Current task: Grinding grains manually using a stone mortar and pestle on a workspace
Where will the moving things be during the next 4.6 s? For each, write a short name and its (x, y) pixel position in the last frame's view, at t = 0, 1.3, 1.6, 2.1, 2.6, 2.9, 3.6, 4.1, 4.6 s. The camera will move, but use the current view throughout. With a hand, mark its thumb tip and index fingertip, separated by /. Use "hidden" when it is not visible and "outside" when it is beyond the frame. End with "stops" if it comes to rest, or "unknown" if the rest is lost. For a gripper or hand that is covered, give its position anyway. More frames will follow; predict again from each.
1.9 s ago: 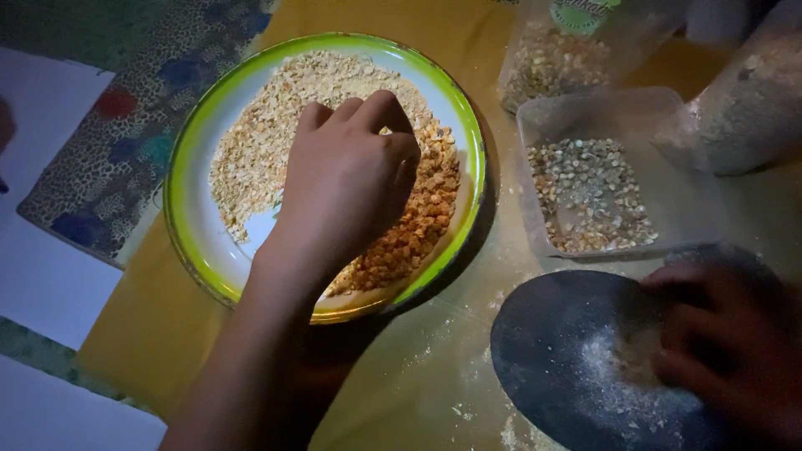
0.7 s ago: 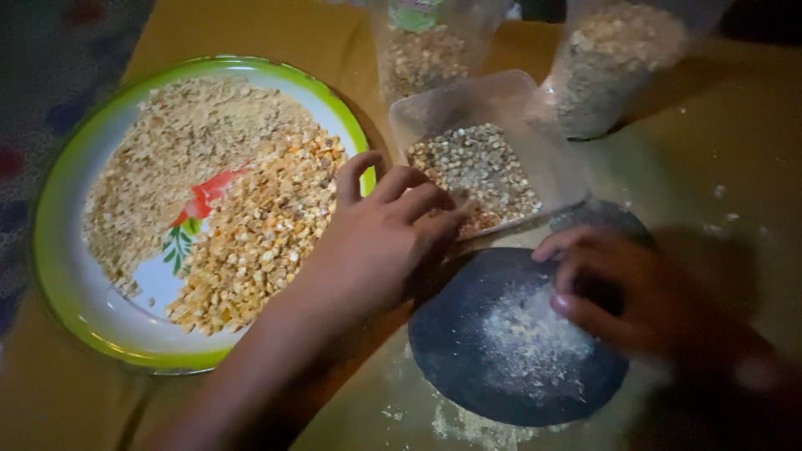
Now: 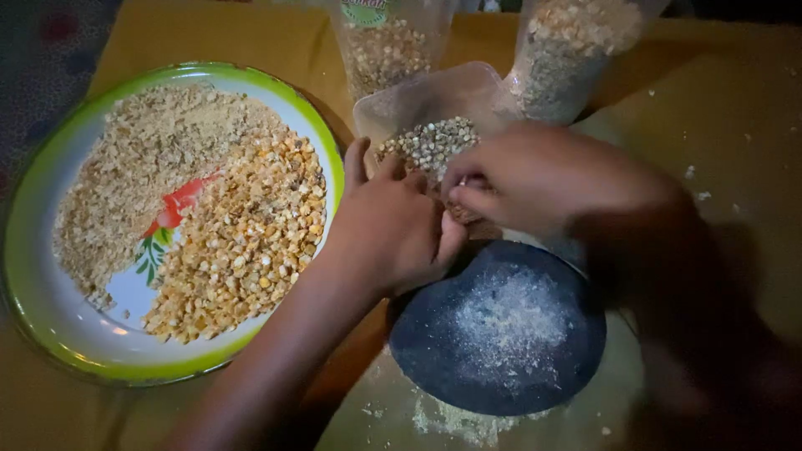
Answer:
clear square plastic container of kernels: (439, 144) (441, 142) (446, 156) (448, 166) stops
pinch of corn kernels: hidden hidden (516, 208) (518, 241) (519, 275) (520, 296) (507, 306) (516, 306) (524, 306)
left hand: (458, 216)/(431, 218) (446, 210)/(409, 230) (446, 217)/(397, 241) (426, 251)/(405, 270) (450, 251)/(465, 243) (503, 317)/(503, 301) (490, 334)/(486, 328) (495, 398)/(512, 296) (487, 393)/(504, 272)
right hand: (461, 197)/(457, 211) (439, 205)/(442, 200) (502, 233)/(499, 238) (513, 260)/(514, 255) (513, 261)/(515, 258) (527, 305)/(525, 299) (528, 314)/(510, 308) (539, 292)/(522, 289) (578, 252)/(573, 197)

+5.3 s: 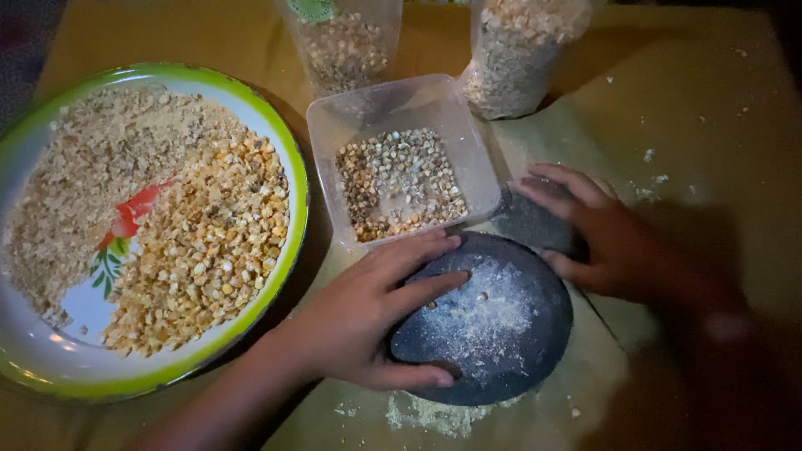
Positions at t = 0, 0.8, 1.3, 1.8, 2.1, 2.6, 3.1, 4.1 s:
grey stone pestle: (539, 219) (527, 266) (509, 283) (514, 279) (507, 286) stops
left hand: (448, 384)/(464, 278) (455, 388)/(466, 274) (455, 381)/(461, 255) (457, 376)/(462, 255) (457, 377)/(458, 255) (475, 360)/(468, 249) (465, 373)/(460, 249) (469, 367)/(463, 247)
right hand: (545, 258)/(517, 186) (547, 315)/(497, 231) (519, 329)/(476, 257) (510, 328)/(478, 263) (501, 338)/(472, 289) (488, 340)/(466, 288) (487, 340)/(470, 281) (480, 341)/(469, 284)

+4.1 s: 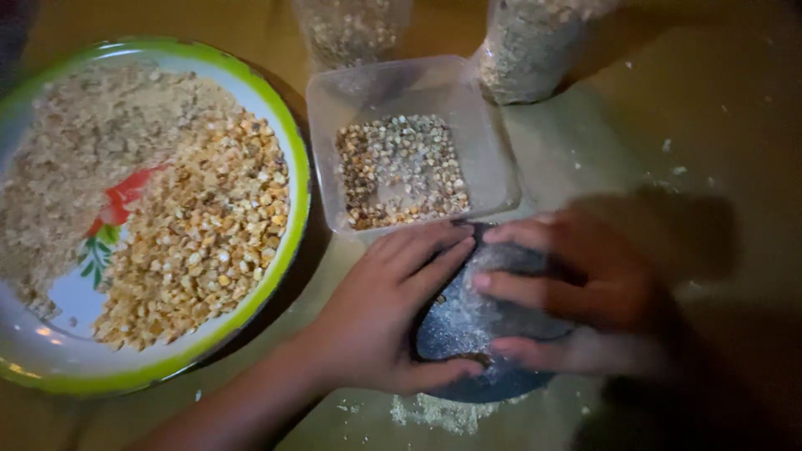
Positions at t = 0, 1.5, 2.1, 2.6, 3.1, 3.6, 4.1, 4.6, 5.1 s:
right hand: (493, 342)/(483, 282) (483, 353)/(472, 294) (497, 348)/(508, 283) (495, 348)/(491, 281) (494, 344)/(495, 282) (502, 338)/(501, 275) (495, 328)/(493, 273) (492, 342)/(490, 282) (487, 343)/(487, 285)

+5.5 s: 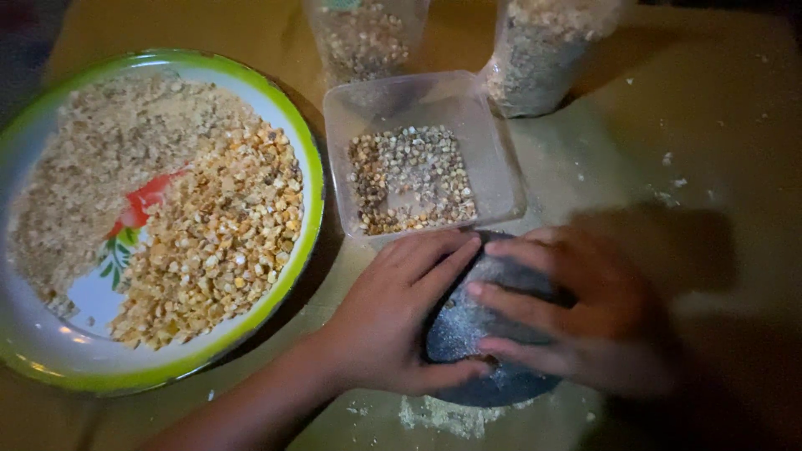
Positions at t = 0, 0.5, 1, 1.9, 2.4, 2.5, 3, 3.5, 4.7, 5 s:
grey stone pestle: (519, 301) (523, 294) (527, 295) (520, 297) (531, 301) (541, 304) (535, 303) (517, 301) (532, 311) (526, 310)
right hand: (487, 344)/(477, 291) (495, 339)/(486, 282) (492, 337)/(491, 284) (487, 341)/(482, 287) (501, 356)/(489, 293) (507, 357)/(514, 296) (499, 356)/(502, 294) (478, 341)/(478, 283) (489, 370)/(484, 307) (489, 363)/(482, 305)

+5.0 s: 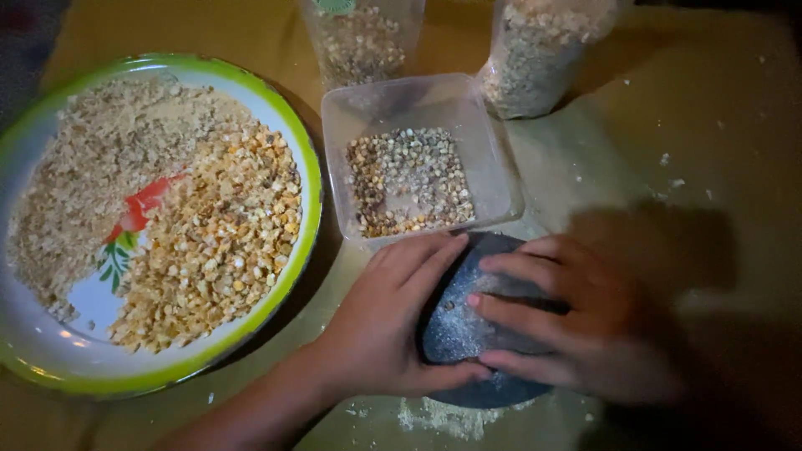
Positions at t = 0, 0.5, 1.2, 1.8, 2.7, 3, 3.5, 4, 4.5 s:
grey stone pestle: (519, 311) (519, 307) (547, 286) (560, 212) (565, 221) stops
left hand: (484, 372)/(467, 242) (487, 370)/(471, 246) (488, 374)/(479, 257) (487, 376)/(492, 296) (488, 380)/(479, 268) stops
right hand: (485, 363)/(478, 306) (479, 353)/(475, 300) (519, 333)/(520, 297) (532, 221)/(540, 184) (519, 297)/(517, 282) (490, 345)/(465, 321) (512, 336)/(487, 286) (497, 327)/(479, 310) (506, 322)/(489, 311)

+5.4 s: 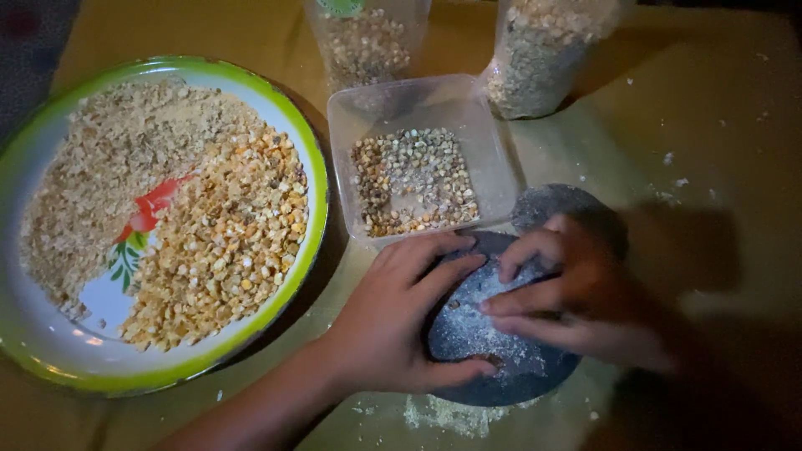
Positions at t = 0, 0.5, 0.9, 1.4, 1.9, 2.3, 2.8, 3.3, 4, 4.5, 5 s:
left hand: (493, 371)/(484, 263) (491, 373)/(484, 267) (496, 387)/(491, 312) (499, 390)/(489, 322) (490, 358)/(488, 300) (489, 349)/(493, 294) (495, 358)/(499, 306) (496, 354)/(497, 279) (492, 357)/(490, 272) (457, 392)/(460, 285) (428, 361)/(436, 293)
right hand: (497, 320)/(489, 317) (511, 324)/(495, 314) (543, 322)/(524, 298) (527, 326)/(519, 308) (496, 316)/(515, 307) (506, 309)/(521, 305) (517, 324)/(533, 307) (485, 315)/(518, 305) (495, 316)/(509, 315) (459, 275)/(494, 282) (258, 238)/(294, 227)

